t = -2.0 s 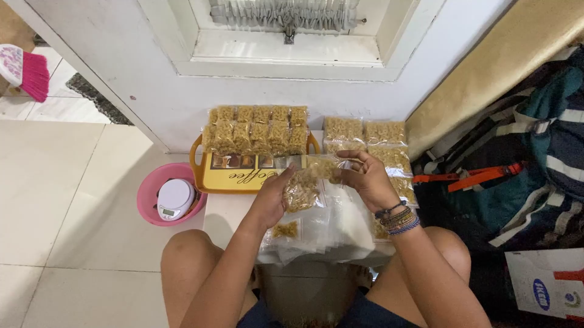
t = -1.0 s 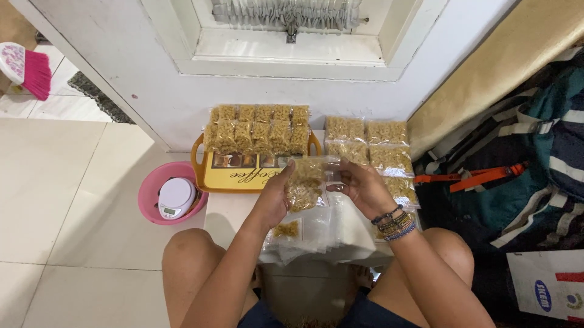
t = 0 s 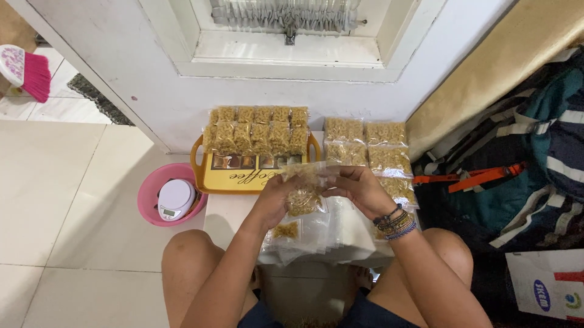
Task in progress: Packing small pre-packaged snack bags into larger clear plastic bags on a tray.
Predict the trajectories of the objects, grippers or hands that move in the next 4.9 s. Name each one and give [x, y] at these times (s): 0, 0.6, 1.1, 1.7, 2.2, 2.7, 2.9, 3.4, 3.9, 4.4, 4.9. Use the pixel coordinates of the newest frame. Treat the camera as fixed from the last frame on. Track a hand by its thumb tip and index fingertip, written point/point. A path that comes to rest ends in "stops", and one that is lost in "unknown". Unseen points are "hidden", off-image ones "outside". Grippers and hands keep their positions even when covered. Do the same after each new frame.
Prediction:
left hand: [309, 169]/[300, 178] [304, 158]/[301, 176] [292, 161]/[296, 164] [309, 180]/[299, 180] [306, 180]/[302, 180] [314, 180]/[305, 181] [310, 180]/[305, 176] [312, 177]/[303, 177] [320, 179]/[309, 182] [315, 186]/[305, 176] [315, 185]/[307, 175]
right hand: [331, 179]/[324, 174] [330, 185]/[321, 175] [331, 185]/[323, 177] [333, 184]/[323, 175] [333, 180]/[333, 174] [327, 188]/[327, 174] [328, 188]/[327, 171] [332, 191]/[328, 169] [330, 183]/[331, 167] [328, 181]/[330, 169] [331, 187]/[330, 186]

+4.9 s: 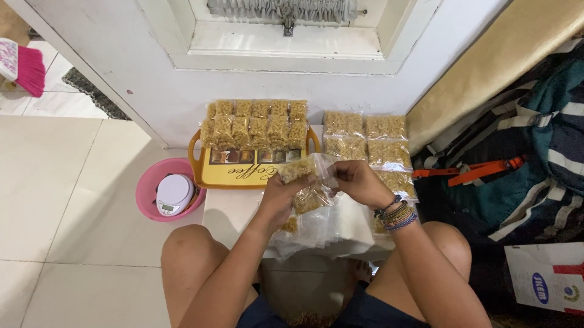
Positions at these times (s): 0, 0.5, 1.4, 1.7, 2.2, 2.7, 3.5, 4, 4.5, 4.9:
clear zip bag filled with snack packets: [308, 183] [307, 181] [315, 173] [318, 172] [321, 170] [322, 170] [317, 181] [312, 180] [315, 183] [317, 187]
left hand: [313, 180]/[305, 170] [311, 177]/[303, 171] [306, 171]/[305, 167] [308, 171]/[310, 168] [323, 183]/[320, 173] [330, 191]/[326, 177] [307, 172]/[303, 169] [301, 170]/[297, 163] [294, 171]/[294, 162] [289, 169]/[292, 161]
right hand: [329, 182]/[328, 180] [335, 169]/[332, 161] [331, 158]/[329, 155] [332, 158]/[329, 154] [338, 156]/[336, 151] [339, 155]/[337, 151] [337, 168]/[331, 160] [338, 167]/[332, 159] [344, 167]/[337, 160] [348, 166]/[337, 160]

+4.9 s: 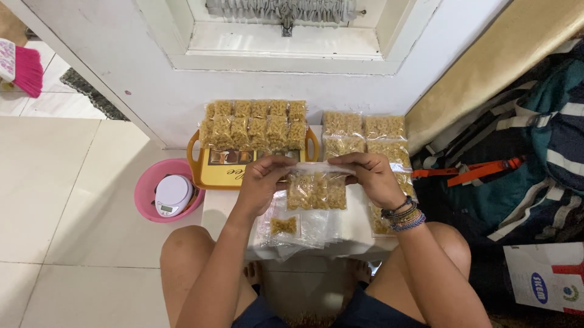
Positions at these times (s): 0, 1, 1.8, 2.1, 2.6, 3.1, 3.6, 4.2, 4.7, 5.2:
clear zip bag filled with snack packets: [317, 187] [314, 187] [318, 180] [318, 178] [317, 176] [328, 176] [334, 169] [325, 184] stops
left hand: [289, 169]/[292, 161] [293, 170]/[291, 167] [290, 163]/[293, 160] [286, 155]/[290, 156] [310, 177]/[309, 176] [308, 190]/[324, 179] [295, 168]/[300, 157] [321, 192]/[314, 179] [323, 193]/[313, 181] [313, 182]/[301, 188]
right hand: [347, 165]/[336, 160] [340, 178]/[337, 178] [335, 177]/[336, 168] [334, 175]/[336, 165] [338, 177]/[338, 164] [351, 153]/[331, 171] [350, 173]/[351, 172] [331, 190]/[335, 182] [330, 182]/[343, 186] [334, 172]/[341, 178]

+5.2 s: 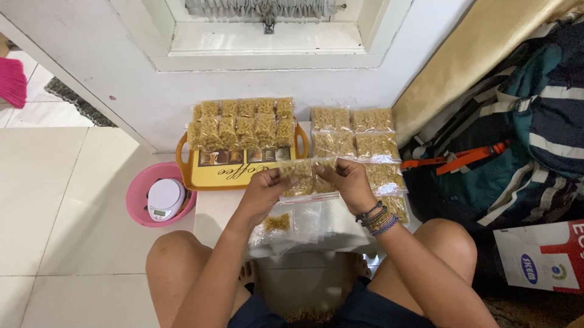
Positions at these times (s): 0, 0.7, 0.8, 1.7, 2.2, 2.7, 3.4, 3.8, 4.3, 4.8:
clear zip bag filled with snack packets: [308, 179] [297, 183] [298, 182] [394, 190] [387, 208] [387, 209] [388, 208] [385, 208] [384, 209] [371, 203]
clear zip bag filled with snack packets: [393, 209] [393, 209] [393, 209] [393, 209] hidden hidden hidden hidden hidden [372, 209]
left hand: [298, 179]/[286, 185] [292, 172]/[276, 182] [285, 171]/[272, 181] [279, 166]/[280, 157] [281, 167]/[280, 158] [286, 169]/[285, 160] [293, 175]/[290, 165] [330, 223]/[329, 204] [333, 243]/[336, 217] [331, 237]/[328, 215]
right hand: [320, 168]/[327, 174] [311, 175]/[316, 176] [307, 178]/[314, 173] [401, 182]/[401, 178] [399, 208]/[407, 197] [396, 206]/[405, 199] [399, 205]/[408, 201] [387, 207]/[403, 209] [386, 210]/[396, 213] [377, 200]/[380, 196]

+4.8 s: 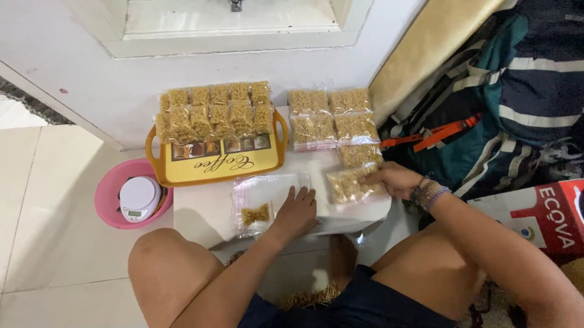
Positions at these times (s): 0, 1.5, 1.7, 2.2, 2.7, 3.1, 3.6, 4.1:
clear zip bag filled with snack packets: [354, 184] [319, 163] stops
empty clear zip bag: hidden hidden hidden hidden [266, 200] [261, 191] [261, 163] [259, 143]
left hand: [317, 221]/[312, 200] [302, 186]/[303, 169] [302, 185]/[303, 170] [270, 165]/[257, 148] [256, 208]/[250, 193] [253, 206]/[248, 180] [270, 172]/[233, 143] [252, 152]/[251, 147]
right hand: [359, 181]/[362, 177] [336, 182]/[334, 161] [333, 184]/[328, 166] [296, 198]/[294, 185] [275, 204]/[280, 204] [275, 187]/[273, 184] [287, 158]/[280, 153] [297, 142]/[300, 132]

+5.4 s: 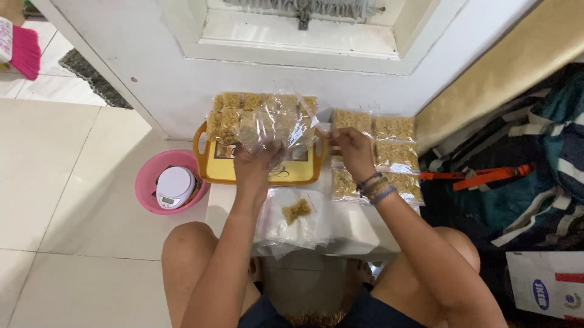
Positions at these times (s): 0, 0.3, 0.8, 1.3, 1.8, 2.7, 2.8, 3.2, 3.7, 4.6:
empty clear zip bag: [277, 126] [265, 120] [255, 120] [272, 131] [296, 149] [310, 159] [311, 158] [314, 159] [320, 163] [315, 161]
small snack packet: [308, 130] [305, 128] [307, 132] [332, 137] [356, 157] [354, 163] [352, 162] [348, 167] [337, 171] [329, 168]
left hand: [279, 147]/[271, 136] [265, 141]/[262, 136] [260, 137]/[256, 132] [274, 146]/[272, 139] [301, 159]/[301, 154] [315, 173]/[312, 168] [315, 171]/[313, 167] [318, 173]/[322, 173] [328, 179]/[324, 172] [326, 179]/[319, 169]
right hand: [336, 133]/[333, 134] [312, 131]/[314, 117] [303, 137]/[314, 128] [332, 142]/[336, 131] [363, 154]/[371, 150] [363, 162]/[363, 155] [362, 165]/[362, 157] [357, 172]/[357, 158] [360, 160]/[345, 160] [346, 176]/[344, 159]

